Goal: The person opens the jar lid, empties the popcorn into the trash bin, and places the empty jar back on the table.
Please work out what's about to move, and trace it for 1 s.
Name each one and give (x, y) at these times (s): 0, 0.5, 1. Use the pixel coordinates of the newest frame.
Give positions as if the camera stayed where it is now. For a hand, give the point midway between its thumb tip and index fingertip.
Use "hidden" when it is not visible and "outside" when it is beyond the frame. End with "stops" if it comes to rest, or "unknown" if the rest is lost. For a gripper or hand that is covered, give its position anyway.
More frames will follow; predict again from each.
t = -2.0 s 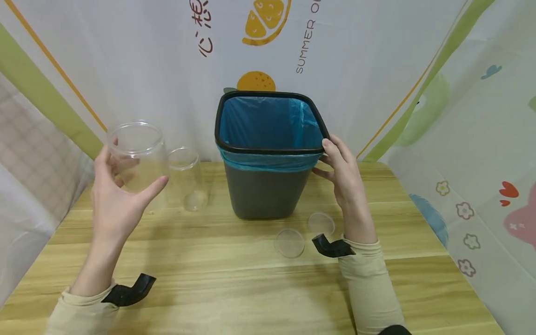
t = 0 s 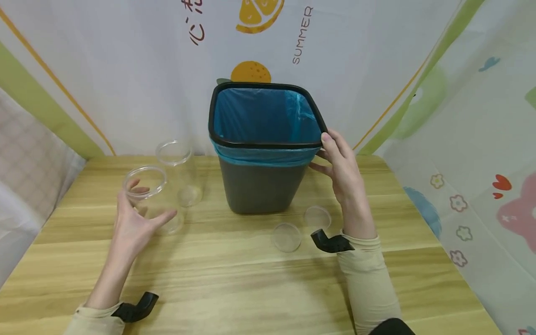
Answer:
left hand: (151, 194) (135, 184) (131, 171)
right hand: (316, 131) (320, 135) (330, 149)

